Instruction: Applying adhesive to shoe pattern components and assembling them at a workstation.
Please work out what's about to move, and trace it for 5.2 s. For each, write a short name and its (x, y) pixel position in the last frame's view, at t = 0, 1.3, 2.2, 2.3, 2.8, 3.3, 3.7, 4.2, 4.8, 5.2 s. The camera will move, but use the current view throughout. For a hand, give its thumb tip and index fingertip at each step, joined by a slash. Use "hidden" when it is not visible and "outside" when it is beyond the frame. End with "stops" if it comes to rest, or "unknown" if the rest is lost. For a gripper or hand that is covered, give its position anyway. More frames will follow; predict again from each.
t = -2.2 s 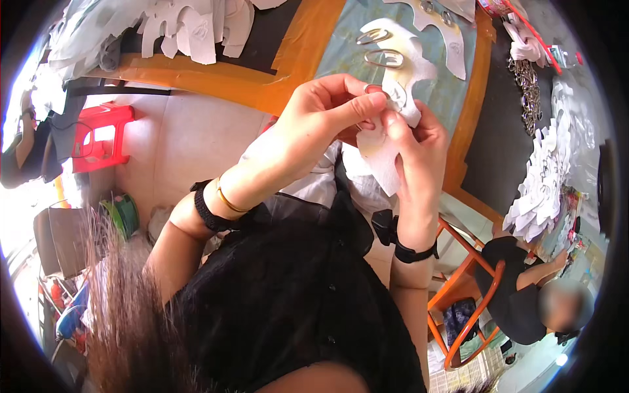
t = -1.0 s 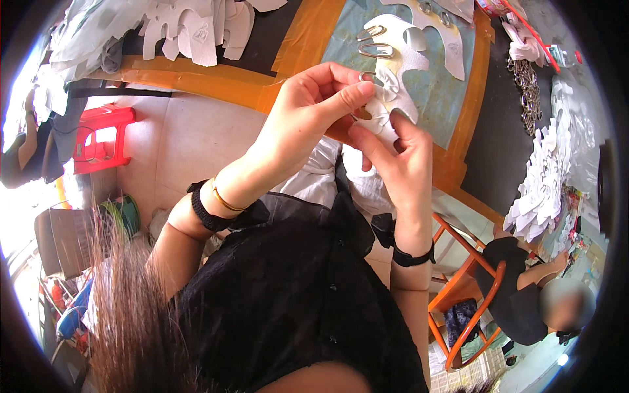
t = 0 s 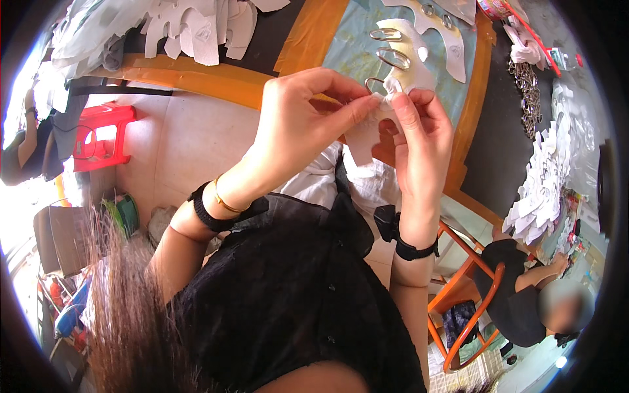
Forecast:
left hand: (366, 104)/(360, 102) (369, 100)/(389, 82) (366, 96)/(361, 73) (371, 99)/(367, 95) (375, 105)/(366, 95) (362, 96)/(363, 86) (359, 88)/(358, 80) (375, 91)/(360, 95) (357, 90)/(367, 68) (360, 99)/(378, 89)
right hand: (404, 95)/(404, 96) (406, 97)/(399, 92) (407, 95)/(404, 90) (404, 96)/(401, 92) (396, 102)/(396, 98) (387, 103)/(397, 107) (392, 98)/(400, 106) (393, 100)/(403, 105) (399, 98)/(385, 92) (399, 100)/(383, 97)

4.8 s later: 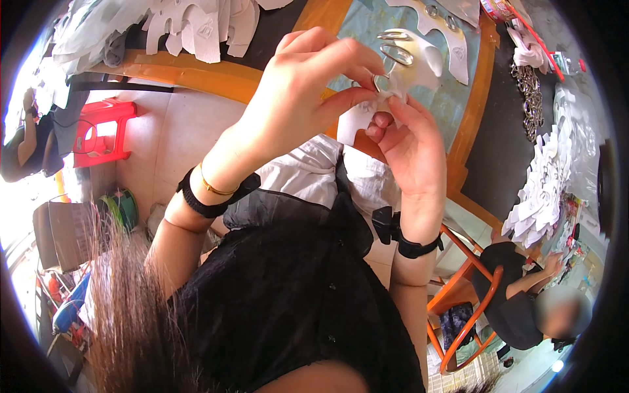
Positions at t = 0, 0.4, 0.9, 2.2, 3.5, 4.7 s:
white shoe pattern piece with metal rings: (393, 86) (392, 91) (390, 102) (393, 127) (404, 137) (399, 98)
left hand: (358, 89)/(368, 67) (361, 98)/(379, 89) (369, 107)/(366, 103) (372, 141)/(363, 132) (391, 116)/(399, 118) (390, 113)/(392, 103)
right hand: (400, 98)/(386, 92) (400, 100)/(384, 96) (398, 113)/(388, 111) (434, 122)/(407, 113) (427, 122)/(428, 143) (397, 112)/(412, 108)

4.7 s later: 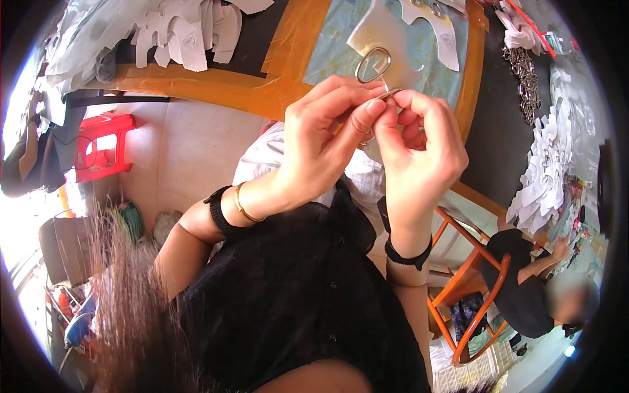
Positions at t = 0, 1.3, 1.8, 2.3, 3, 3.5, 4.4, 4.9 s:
white shoe pattern piece with metal rings: (385, 90) (387, 105) (383, 112) (384, 123) (388, 115) (407, 131) (407, 132) (405, 116)
left hand: (377, 106)/(379, 96) (377, 102)/(378, 104) (377, 107)/(380, 98) (374, 123)/(374, 111) (377, 120)/(374, 108) (379, 138)/(380, 123) (370, 135)/(376, 120) (379, 128)/(378, 118)
right hand: (385, 105)/(400, 99) (401, 110)/(411, 102) (395, 115)/(405, 112) (396, 114)/(403, 113) (394, 114)/(406, 114) (401, 135)/(407, 110) (403, 125)/(414, 115) (456, 92)/(471, 54)

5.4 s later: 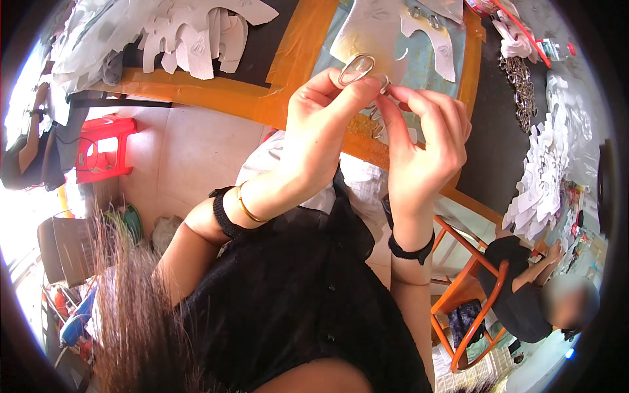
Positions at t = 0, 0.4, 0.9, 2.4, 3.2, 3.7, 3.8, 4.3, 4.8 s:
white shoe pattern piece with metal rings: (383, 81) (379, 83) (377, 92) (378, 124) (394, 110) (389, 75) (387, 72) (385, 80) (376, 85)
left hand: (370, 84)/(372, 81) (370, 87)/(367, 90) (370, 95)/(359, 99) (361, 131)/(364, 107) (386, 106)/(377, 107) (377, 78)/(380, 85) (377, 83)/(376, 92) (369, 82)/(375, 87) (378, 98)/(376, 94)
right hand: (384, 99)/(398, 93) (380, 100)/(392, 96) (386, 103)/(394, 96) (379, 127)/(384, 120) (401, 111)/(421, 71) (390, 94)/(404, 88) (392, 91)/(406, 87) (392, 99)/(396, 100) (385, 107)/(397, 103)

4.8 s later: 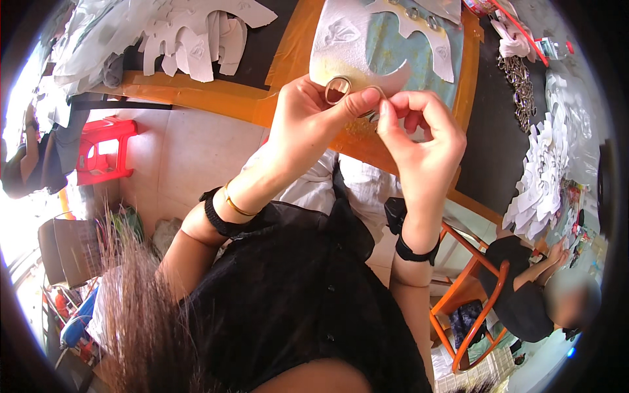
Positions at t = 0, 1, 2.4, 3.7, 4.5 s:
white shoe pattern piece with metal rings: (374, 86) (374, 91) (378, 80) (372, 73) (368, 68)
left hand: (375, 99)/(373, 95) (376, 100)/(370, 89) (374, 88)/(369, 74) (370, 79)/(367, 84) (369, 81)/(368, 77)
right hand: (383, 107)/(395, 104) (386, 105)/(398, 102) (387, 97)/(399, 95) (388, 99)/(383, 102) (372, 92)/(387, 88)

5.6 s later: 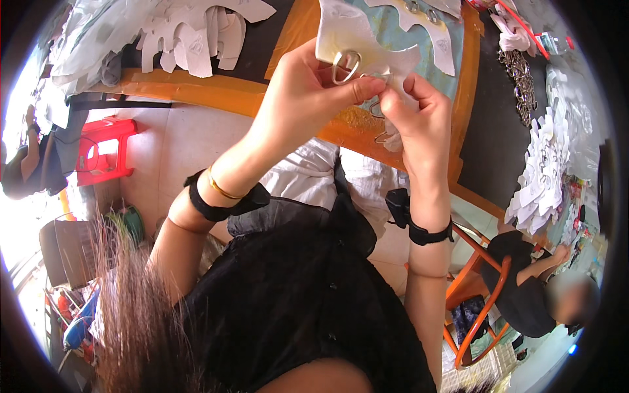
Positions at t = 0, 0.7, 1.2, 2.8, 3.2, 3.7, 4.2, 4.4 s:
white shoe pattern piece with metal rings: (383, 75) (382, 73) (394, 80) (387, 81) (393, 93) (395, 106) (394, 93) (392, 94)
left hand: (383, 88)/(382, 75) (377, 88)/(367, 69) (365, 80)/(374, 85) (381, 85)/(378, 70) (382, 80)/(398, 85) (380, 89)/(391, 99) (389, 92)/(377, 95) (388, 95)/(372, 86)
right hand: (384, 94)/(386, 97) (380, 97)/(389, 104) (382, 100)/(390, 107) (393, 90)/(407, 83) (390, 99)/(384, 85) (400, 108)/(388, 94) (409, 96)/(400, 89) (400, 102)/(404, 93)

